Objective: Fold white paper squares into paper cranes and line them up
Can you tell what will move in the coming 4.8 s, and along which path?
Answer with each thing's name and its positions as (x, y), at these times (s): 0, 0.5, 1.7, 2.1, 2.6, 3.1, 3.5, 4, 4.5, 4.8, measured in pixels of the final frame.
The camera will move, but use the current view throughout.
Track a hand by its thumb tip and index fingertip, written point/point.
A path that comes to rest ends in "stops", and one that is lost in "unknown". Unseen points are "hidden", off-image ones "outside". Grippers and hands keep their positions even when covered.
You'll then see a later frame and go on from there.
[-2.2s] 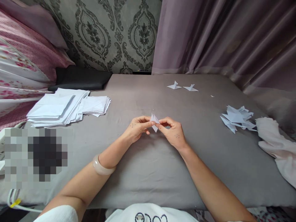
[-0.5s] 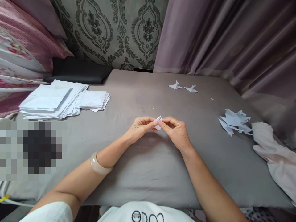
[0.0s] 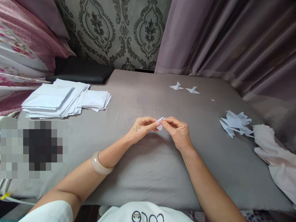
white paper crane: (160, 123) (160, 127) (155, 126) stops
left hand: (160, 124)/(161, 125) (162, 126)/(161, 128) (154, 123)/(155, 122) (149, 123)/(153, 122) (150, 125)/(152, 125) (151, 122)/(151, 124) (151, 123)/(151, 124) (152, 121)/(151, 124) (152, 122)/(150, 124) (151, 122)/(150, 122)
right hand: (162, 122)/(161, 123) (162, 121)/(160, 124) (158, 123)/(159, 123) (157, 124)/(156, 124) (158, 128)/(155, 127) (158, 124)/(156, 126) stops

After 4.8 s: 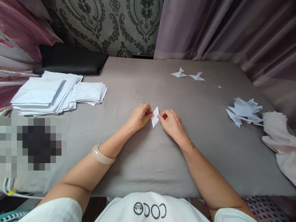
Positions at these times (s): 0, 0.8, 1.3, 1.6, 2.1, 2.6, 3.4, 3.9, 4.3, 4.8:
white paper crane: (155, 117) (155, 118) (156, 118) (158, 117) (158, 111) (157, 112) (156, 114) stops
left hand: (152, 115)/(151, 114) (144, 119)/(152, 120) (152, 115)/(151, 116) (157, 116)/(154, 118) (160, 118)/(159, 112) (156, 115)/(156, 115) (153, 119)/(153, 121) (153, 116)/(151, 119) (153, 116)/(148, 119) (153, 116)/(146, 120)
right hand: (159, 116)/(160, 118) (166, 122)/(159, 123) (166, 121)/(160, 120) (159, 117)/(160, 111) (161, 115)/(161, 112) (162, 114)/(161, 112) (160, 120)/(158, 122) (158, 117)/(159, 120) stops

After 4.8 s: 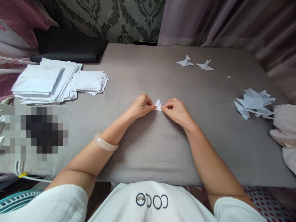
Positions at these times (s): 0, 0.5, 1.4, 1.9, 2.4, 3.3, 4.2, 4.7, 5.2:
white paper crane: (158, 105) (158, 106) (158, 104) (159, 107) (158, 106) (156, 109) (157, 112) stops
left hand: (156, 107)/(149, 111) (156, 107)/(149, 111) (155, 114)/(157, 112) (149, 113)/(152, 116) (154, 107)/(153, 109) (155, 108)/(155, 109) (147, 108)/(153, 103) (150, 107)/(153, 103) (159, 111)/(157, 105)
right hand: (162, 107)/(163, 112) (161, 108)/(163, 113) (162, 109)/(157, 103) (167, 114)/(160, 115) (162, 108)/(164, 104) (159, 109)/(158, 108) (170, 107)/(166, 103) stops

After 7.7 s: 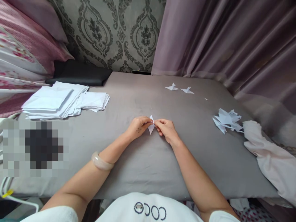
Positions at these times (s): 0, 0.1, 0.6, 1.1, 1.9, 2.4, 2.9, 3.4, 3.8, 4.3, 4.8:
white paper crane: (151, 125) (151, 124) (151, 124) (151, 125) (145, 120) (146, 126) (147, 125) (150, 123) stops
left hand: (152, 123)/(154, 124) (152, 123)/(154, 124) (152, 122)/(154, 125) (151, 120)/(151, 122) (149, 123)/(146, 113) (145, 129)/(141, 123) (144, 128)/(142, 130) (148, 122)/(149, 123) stops

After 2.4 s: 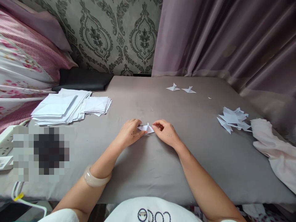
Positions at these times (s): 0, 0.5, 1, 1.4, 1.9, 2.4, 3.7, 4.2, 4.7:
white paper crane: (147, 129) (148, 128) (152, 126) (151, 126) (151, 126) (151, 126) (152, 127) (142, 117) (139, 117)
left hand: (147, 132)/(142, 126) (146, 131)/(144, 132) (150, 124)/(151, 126) (151, 124)/(152, 125) (150, 125)/(152, 125) (151, 125)/(152, 125) (152, 125)/(155, 126) (141, 115)/(143, 115) (136, 118)/(137, 118)

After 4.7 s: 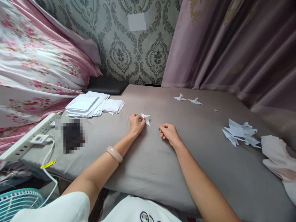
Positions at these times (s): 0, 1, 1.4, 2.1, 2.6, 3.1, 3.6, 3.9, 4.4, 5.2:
white paper crane: (146, 119) (167, 97) stops
white paper square: hidden hidden hidden hidden hidden hidden (116, 104) (116, 104) (115, 104) (138, 107)
left hand: (143, 120)/(143, 120) (165, 96)/(164, 98) (166, 96)/(164, 97) (159, 98)/(156, 99) (115, 106)/(115, 107) (105, 105)/(107, 103) (115, 109)/(112, 101) (119, 110)/(111, 102) (116, 106)/(111, 102) (132, 104)/(136, 106)
right hand: (159, 127)/(159, 129) (157, 128)/(157, 132) (157, 129)/(157, 132) (158, 129)/(158, 132) (158, 130)/(157, 133) (151, 136)/(150, 138) (151, 132)/(151, 134) (151, 132)/(151, 135) (152, 132)/(151, 135) (159, 124)/(159, 123)

